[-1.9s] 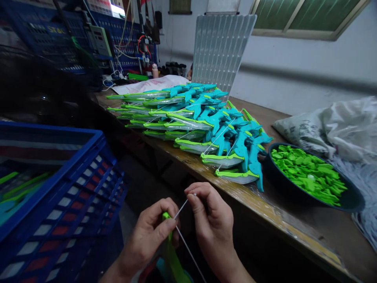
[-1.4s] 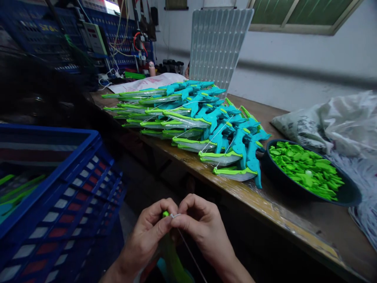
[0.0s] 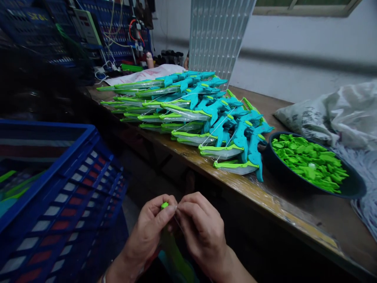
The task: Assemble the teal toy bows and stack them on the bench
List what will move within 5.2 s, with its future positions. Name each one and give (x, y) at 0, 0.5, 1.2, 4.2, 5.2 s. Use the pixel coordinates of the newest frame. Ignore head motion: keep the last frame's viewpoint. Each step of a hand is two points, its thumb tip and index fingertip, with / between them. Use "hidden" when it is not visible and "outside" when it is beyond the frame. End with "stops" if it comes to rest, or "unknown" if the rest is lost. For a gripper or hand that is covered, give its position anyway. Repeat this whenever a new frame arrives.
teal and green toy bow: (176, 266) (176, 268) (181, 213) hidden (189, 72)
teal and green toy bow: hidden hidden hidden (261, 132) (244, 189)
white bowstring: (179, 223) (180, 211) (193, 207) hidden hidden
left hand: (177, 205)/(174, 215) (178, 205)/(176, 214) (188, 188)/(185, 203) (305, 161)/(242, 141) (249, 202)/(240, 190)
right hand: (183, 213)/(175, 215) (179, 216)/(178, 212) (201, 208)/(205, 221) unknown

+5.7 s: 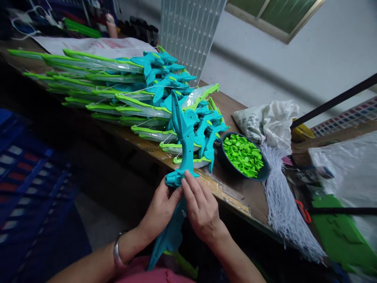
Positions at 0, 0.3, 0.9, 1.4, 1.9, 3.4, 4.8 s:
teal and green toy bow: (184, 176) (185, 176) (189, 178) (190, 181) (188, 184) (180, 192) (155, 213)
small green plastic cap: hidden hidden (185, 185) (188, 187) (187, 191) (171, 195) hidden
left hand: (185, 184)/(184, 177) (185, 183)/(187, 177) (185, 187)/(189, 178) (184, 191)/(190, 179) (187, 194)/(190, 182) (173, 194)/(170, 180) (149, 220)/(165, 192)
right hand: (189, 196)/(182, 181) (193, 187)/(189, 182) (192, 198)/(185, 190) (199, 206)/(190, 193) (198, 205)/(188, 196) (211, 181)/(209, 176) (168, 214)/(166, 214)

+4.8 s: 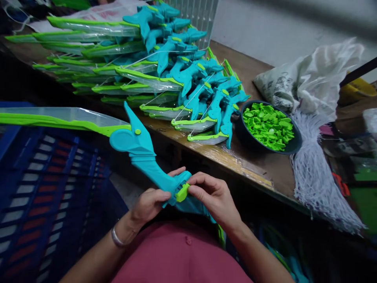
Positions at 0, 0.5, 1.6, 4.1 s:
teal and green toy bow: (176, 187) (176, 187) (177, 198) (168, 192)
small green plastic cap: (182, 193) (183, 191) (181, 201) (165, 197)
left hand: (171, 193)/(183, 169) (176, 195)/(182, 175) (184, 204)/(181, 189) (166, 182)/(175, 174)
right hand: (188, 188)/(187, 188) (189, 187)/(187, 188) (184, 197)/(183, 187) unknown

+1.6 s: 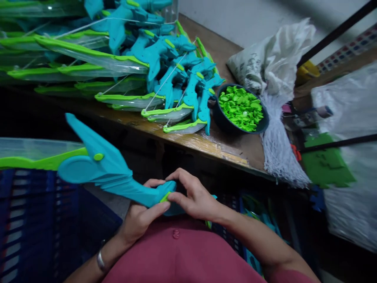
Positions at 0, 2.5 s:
teal and green toy bow: (160, 195) (150, 190)
small green plastic cap: (166, 197) (146, 197)
left hand: (169, 199)/(164, 184) (146, 181)/(155, 170)

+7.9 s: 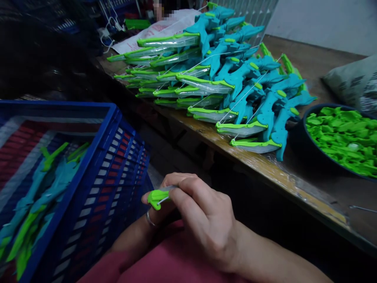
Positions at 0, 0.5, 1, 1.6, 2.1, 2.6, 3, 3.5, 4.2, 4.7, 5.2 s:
teal and green toy bow: (165, 197) (167, 197) (189, 206) (212, 227) (220, 229) (215, 227) (215, 229) (213, 224) (215, 224) (217, 228) (208, 225)
white bowstring: (164, 200) (162, 202) (184, 189) (210, 173) (203, 170) (204, 174) (205, 175) (203, 169) (204, 169) (205, 172) (208, 181)
right hand: (175, 204)/(165, 204) (173, 207)/(160, 204) (192, 183)/(183, 178) (218, 171)/(213, 174) (204, 169)/(208, 177) (213, 177)/(206, 178) (209, 170)/(210, 172) (207, 172)/(202, 171) (205, 173)/(202, 166) (212, 172)/(211, 179) (221, 197)/(220, 204)

